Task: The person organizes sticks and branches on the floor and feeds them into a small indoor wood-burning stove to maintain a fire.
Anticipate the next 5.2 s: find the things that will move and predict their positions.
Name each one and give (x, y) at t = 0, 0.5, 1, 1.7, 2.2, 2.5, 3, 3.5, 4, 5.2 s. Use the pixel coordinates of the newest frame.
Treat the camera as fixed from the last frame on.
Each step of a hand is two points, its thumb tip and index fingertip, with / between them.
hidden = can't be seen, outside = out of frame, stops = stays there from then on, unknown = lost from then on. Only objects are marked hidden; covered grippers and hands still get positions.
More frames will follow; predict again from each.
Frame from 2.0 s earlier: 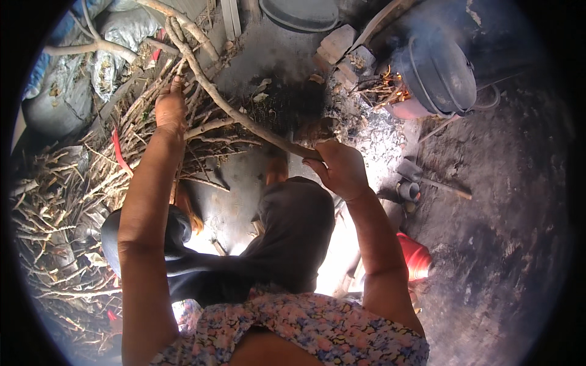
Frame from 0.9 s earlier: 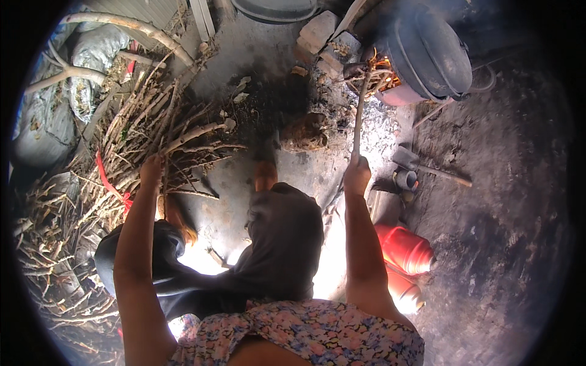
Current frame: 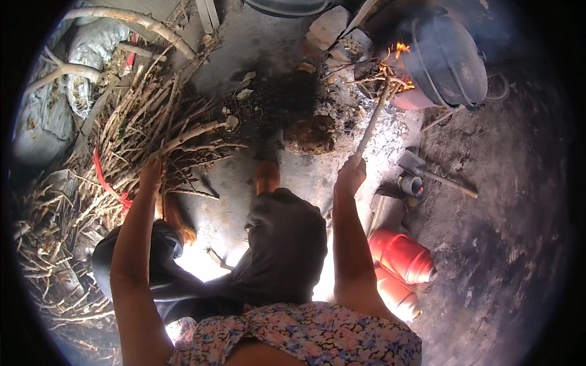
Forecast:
curved bare branch: (374, 121) (378, 117) (374, 123) (373, 117) (364, 113) (382, 105) (386, 93) (380, 95) stops
small thin twig: hidden hidden (341, 73) (341, 73) (341, 73) (341, 73) (341, 73) (341, 73) (354, 75) (376, 82)
left hand: (159, 156)/(164, 161) (153, 156)/(153, 156) (153, 156)/(154, 157) (152, 158)/(154, 158) (153, 156)/(155, 157) (152, 157)/(154, 158) (152, 158)/(152, 159) (145, 153)/(147, 142) (178, 176)/(180, 174) (184, 175)/(187, 174)
right hand: (359, 153)/(348, 160) (364, 150)/(353, 154) (359, 158)/(349, 165) (351, 153)/(342, 160) (345, 143)/(336, 149) (366, 127)/(357, 134) (374, 109)/(364, 115) (323, 96)/(326, 92) (326, 79)/(326, 83) (372, 88)/(377, 84)

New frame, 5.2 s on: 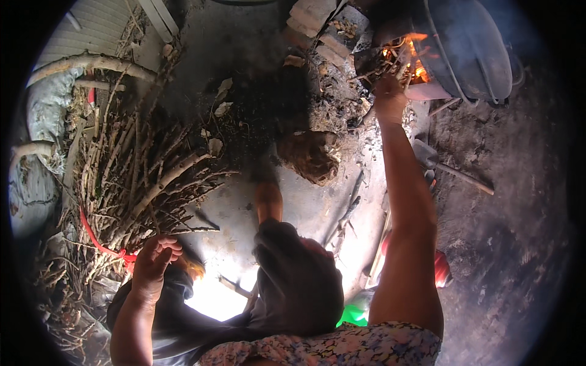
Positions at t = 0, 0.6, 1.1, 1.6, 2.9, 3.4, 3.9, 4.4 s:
long thick knobby branch: (156, 189) (156, 189) (156, 189) (139, 211) (211, 208) (244, 206) (288, 224) (279, 127)
left hand: (171, 248)/(174, 241) (172, 246)/(174, 238) (165, 261)/(167, 251) (171, 284)/(174, 274) (129, 257)/(126, 239) (120, 254)/(117, 237) (159, 237)/(155, 233) (179, 230)/(175, 228)
right hand: (375, 81)/(381, 76) (361, 73)/(372, 68) (288, 186)/(288, 177) (204, 175)/(192, 161) (351, 189)/(360, 183) (404, 192)/(414, 187) (428, 182)/(443, 164) (337, 244)/(342, 233)

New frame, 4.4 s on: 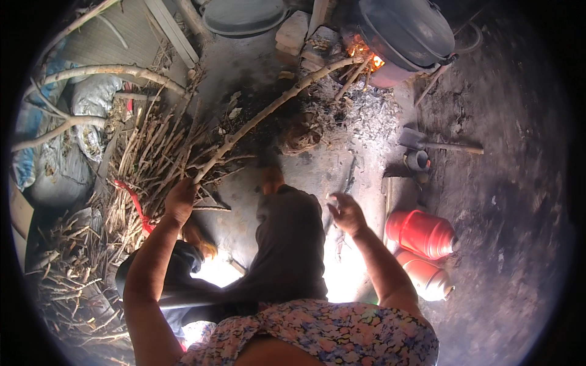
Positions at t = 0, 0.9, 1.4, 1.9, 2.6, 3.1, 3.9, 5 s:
long thick knobby branch: (270, 108) (329, 101) (328, 99) (311, 106) stops
crooked brown branch: hidden hidden hidden hidden (159, 171) (115, 192) (126, 215) (262, 113)
thin forked twig: hidden hidden hidden hidden hidden hidden (190, 169) (219, 140)
left hand: (197, 186)/(194, 186) (289, 134)/(286, 130) (293, 139)/(290, 138) (183, 169)/(176, 159) (208, 168)/(205, 160) (152, 178)/(151, 166) (127, 157)/(138, 158) (190, 136)/(191, 127)
right hand: (330, 206)/(333, 195) (327, 238)/(328, 234) (327, 235)/(326, 231) (331, 221)/(330, 216) (313, 148)/(315, 133) (268, 148)/(264, 119) (221, 186)/(228, 178) (286, 140)/(287, 149)

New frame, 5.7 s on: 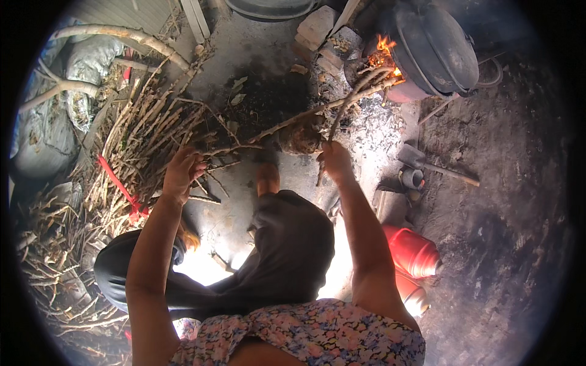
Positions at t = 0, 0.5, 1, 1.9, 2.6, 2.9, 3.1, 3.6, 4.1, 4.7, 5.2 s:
long thick knobby branch: (322, 108) (322, 108) (324, 109) (330, 119) (320, 110) (324, 110) (319, 110) (328, 124) (333, 124) (326, 128) (326, 128)
crooked brown branch: (339, 114) (339, 86) (339, 86) (339, 86) (339, 86) (339, 86) (339, 86) (339, 86) (339, 86) hidden hidden
left hand: (192, 155)/(196, 148) (214, 169)/(216, 166) (223, 176)/(225, 175) (218, 176)/(222, 173) (181, 197)/(187, 191) (193, 198)/(196, 193) (191, 196)/(195, 191) (197, 198)/(201, 194) (193, 197)/(197, 192) (140, 157)/(147, 149) (187, 193)/(183, 183)
right hand: (324, 145)/(325, 150) (342, 113)/(346, 109) (280, 123)/(281, 122) (299, 140)/(298, 132) (288, 141)/(288, 134) (283, 127)/(283, 124) (282, 125)/(282, 122) (307, 142)/(304, 140) (313, 154)/(307, 139) (248, 239)/(236, 227) (247, 235)/(246, 220)

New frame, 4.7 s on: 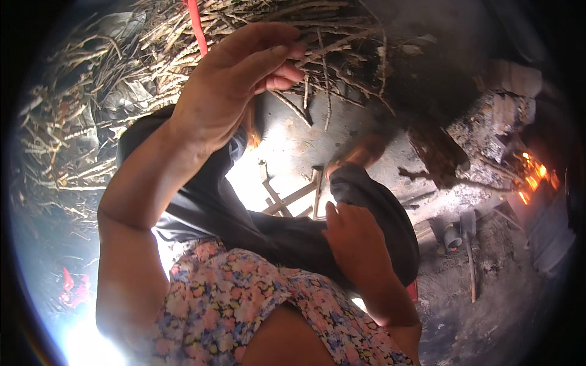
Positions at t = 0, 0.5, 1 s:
left hand: (283, 50)/(299, 38) (307, 129)/(305, 105) (225, 295)/(223, 286)
right hand: (335, 229)/(334, 208) (333, 215)/(345, 201) (427, 254)/(422, 255)

